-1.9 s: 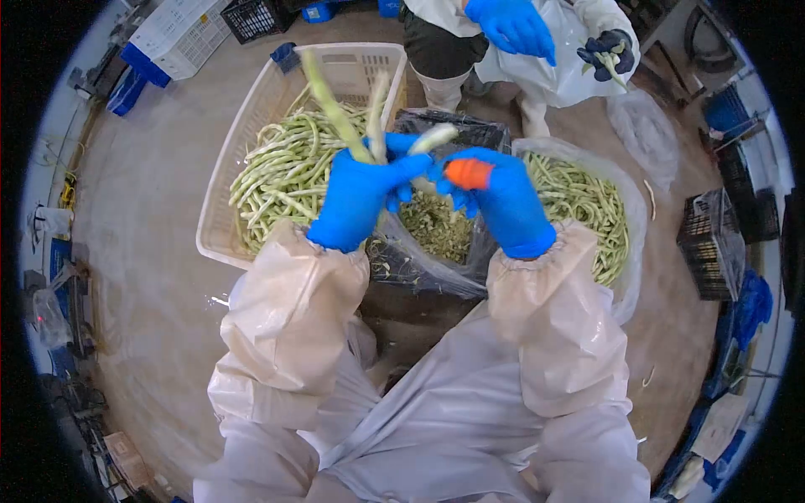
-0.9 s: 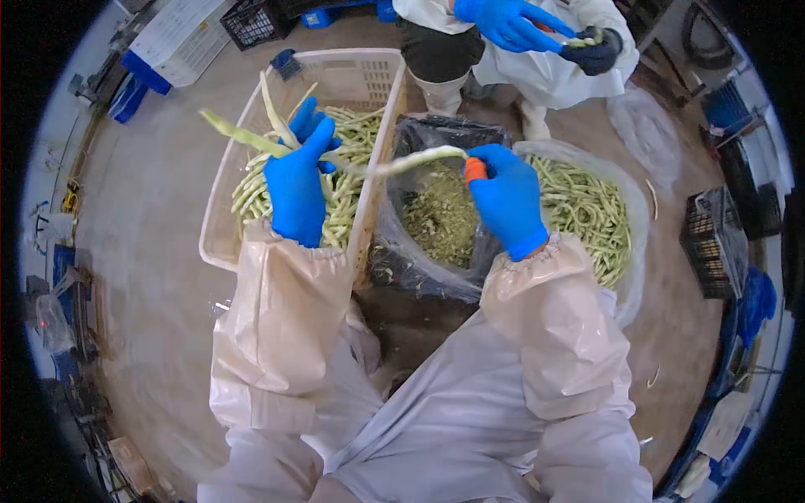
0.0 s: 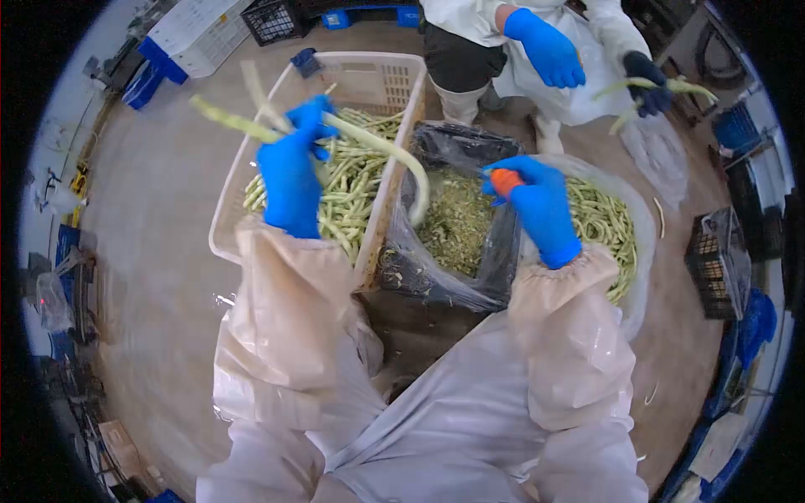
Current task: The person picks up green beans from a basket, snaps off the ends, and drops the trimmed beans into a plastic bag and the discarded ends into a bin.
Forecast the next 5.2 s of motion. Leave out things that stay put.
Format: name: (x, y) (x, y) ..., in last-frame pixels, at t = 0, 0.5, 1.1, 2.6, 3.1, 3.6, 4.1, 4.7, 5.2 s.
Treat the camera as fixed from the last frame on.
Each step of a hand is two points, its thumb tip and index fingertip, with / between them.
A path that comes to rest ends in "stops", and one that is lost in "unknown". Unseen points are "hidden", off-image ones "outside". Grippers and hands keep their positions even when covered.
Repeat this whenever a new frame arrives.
whitish green bean: (267, 108) (321, 95) (393, 145) (366, 131) (434, 168) hidden hidden hidden hidden
thick green bean: (248, 127) (277, 114) (343, 145) (269, 142) (454, 154) (393, 118) (188, 147) (477, 174) (451, 157)
left hand: (315, 109)/(322, 106) (321, 107)/(342, 103) (378, 126)/(405, 115) (298, 109)/(312, 94) (431, 178)/(435, 161) (434, 162)/(435, 163) (232, 115)/(238, 110) (465, 204)/(467, 207) (446, 187)/(440, 182)
right hand: (499, 176)/(493, 171) (495, 172)/(498, 151) (438, 205)/(428, 198) (466, 185)/(459, 170) (468, 202)/(463, 192) (466, 188)/(457, 183) (510, 177)/(513, 162) (513, 167)/(514, 156) (515, 157)/(514, 136)

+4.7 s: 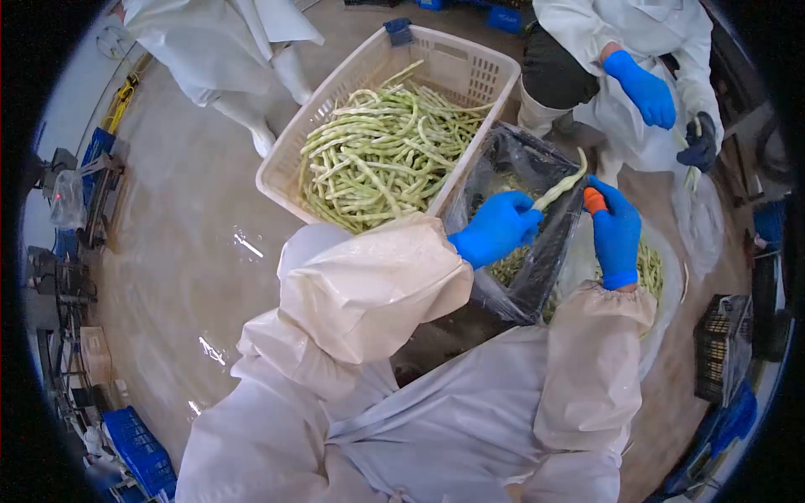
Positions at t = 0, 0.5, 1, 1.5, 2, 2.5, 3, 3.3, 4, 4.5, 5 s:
thick green bean: (557, 190) (542, 167) (486, 146) (539, 190) (540, 207) (504, 187) (489, 152) (509, 172) (457, 208) (484, 172) hidden
left hand: (540, 214)/(538, 218) (531, 193)/(524, 186) (503, 143)/(503, 157) (537, 197)/(538, 170) (540, 217)/(542, 200) (523, 136)/(527, 129) (447, 93)/(465, 94) (461, 113)/(426, 91) (535, 221)/(535, 213) (489, 102)/(490, 97) (358, 73)/(357, 63)
right hand: (591, 195)/(593, 185) (600, 187)/(603, 167) (529, 216)/(528, 202) (565, 211)/(557, 211) (556, 218)/(554, 207) (578, 197)/(572, 191) (536, 220)/(528, 205) (552, 214)/(545, 199) (558, 225)/(554, 213) (552, 206)/(541, 200) (513, 235)/(520, 229)

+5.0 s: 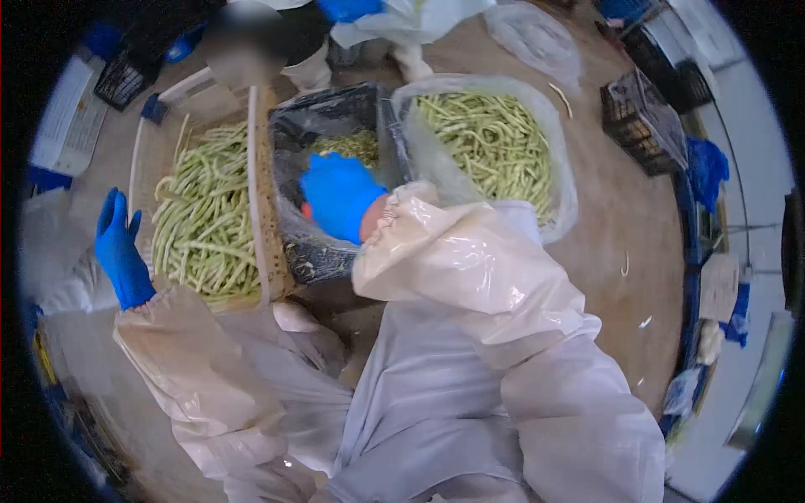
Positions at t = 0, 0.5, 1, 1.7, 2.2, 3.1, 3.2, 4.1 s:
left hand: (116, 201)/(114, 190) (192, 179)/(189, 166) (228, 183)/(224, 172) (233, 192)/(228, 180) (240, 197)/(237, 185) (245, 197)/(240, 183) (242, 199)/(237, 186) (238, 169)/(247, 156)
right hand: (314, 205)/(318, 193) (482, 144)/(480, 138) (485, 147)/(488, 134) (496, 131)/(499, 121) (490, 139)/(498, 127) (493, 139)/(493, 133) (500, 140)/(500, 135) (487, 18)/(438, 24)

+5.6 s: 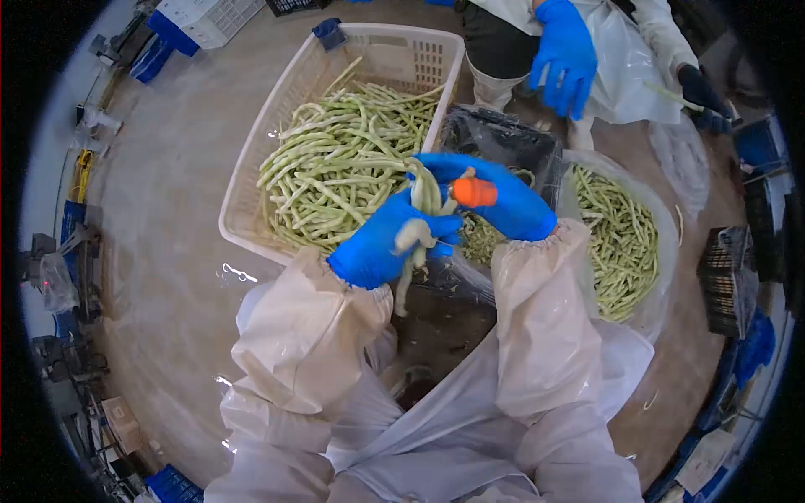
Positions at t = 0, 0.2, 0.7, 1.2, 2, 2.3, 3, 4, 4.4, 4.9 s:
bunch of green beans: (421, 207) (400, 217) (398, 222) (408, 230) (416, 222) (422, 212) (438, 178) (453, 191) (450, 184) (445, 180)
curled green bean: (526, 175) (526, 175) (522, 178) (519, 181) (496, 159) (465, 178) (473, 192) (483, 221) (530, 188) (470, 215)
left hand: (456, 217)/(455, 209) (418, 186)/(418, 193) (411, 162)/(423, 181) (425, 162)/(439, 173) (435, 160)/(447, 163) (455, 163)/(461, 157) (470, 176)/(462, 167) (485, 179)/(481, 188) (480, 192)/(478, 177) (478, 182)/(474, 168)
right hand: (453, 190)/(424, 159) (461, 181)/(451, 167) (515, 178)/(518, 182) (509, 199)/(514, 203) (526, 172)/(527, 182) (541, 209)/(524, 209) (516, 203)/(512, 185) (532, 210)/(520, 194) (572, 193)/(562, 172) (546, 186)/(542, 158)

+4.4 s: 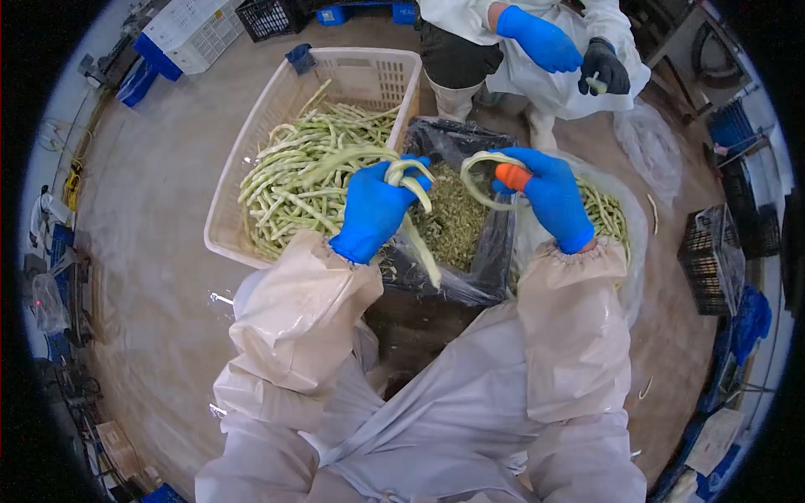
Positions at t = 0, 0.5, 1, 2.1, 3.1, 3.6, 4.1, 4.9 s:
bunch of green beans: (398, 179) (392, 175) (396, 178) (387, 171) (403, 174) (415, 185) (414, 177) (340, 153)
curled green bean: (467, 174) (414, 201) (417, 212) (426, 210) (419, 238) (420, 242) (432, 239) (412, 176)
left hand: (423, 182)/(422, 171) (420, 174)/(417, 163) (426, 184)/(425, 177) (412, 175)/(414, 163) (414, 186)/(405, 175) (428, 197)/(418, 184) (429, 188)/(425, 175) (365, 132)/(369, 138)
right hand: (506, 173)/(497, 157) (477, 168)/(471, 144) (477, 182)/(469, 171) (473, 180)/(462, 163) (471, 183)/(460, 165) (453, 204)/(439, 181) (456, 184)/(445, 178) (464, 179)/(460, 133)

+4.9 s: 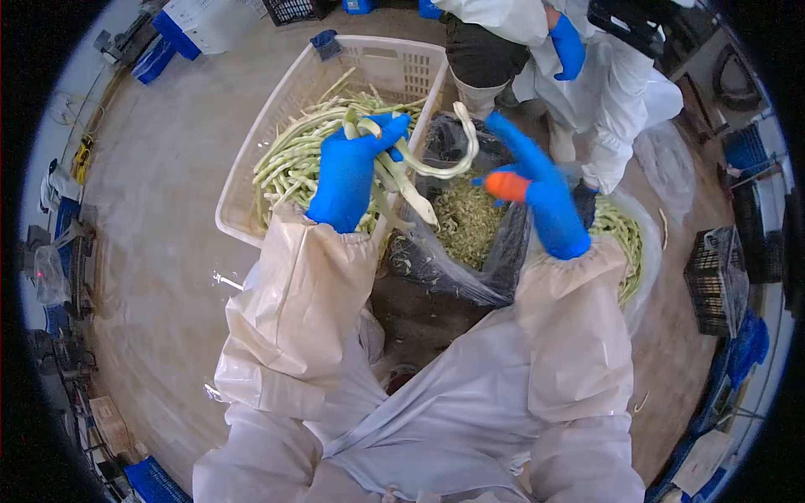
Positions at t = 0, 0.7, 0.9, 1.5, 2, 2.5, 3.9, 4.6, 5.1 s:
bunch of green beans: (371, 141) (275, 118) (295, 122) (456, 221) (407, 195) (420, 182) (349, 137) (423, 184) (430, 183)
curled green bean: (447, 171) (408, 144) (397, 137) (363, 116) stops
left hand: (400, 122)/(402, 128) (301, 99)/(299, 100) (322, 107)/(321, 107) (494, 239)/(495, 229) (441, 157)/(448, 151) (453, 166)/(456, 165) (377, 111)/(382, 105) (450, 186)/(455, 169) (462, 189)/(457, 185)
right hand: (496, 179)/(494, 133) (521, 162)/(511, 152) (500, 181)/(511, 152) (483, 171)/(471, 195) (561, 140)/(531, 139) (502, 161)/(499, 138) (533, 163)/(529, 152) (496, 191)/(484, 181) (488, 184)/(491, 176)

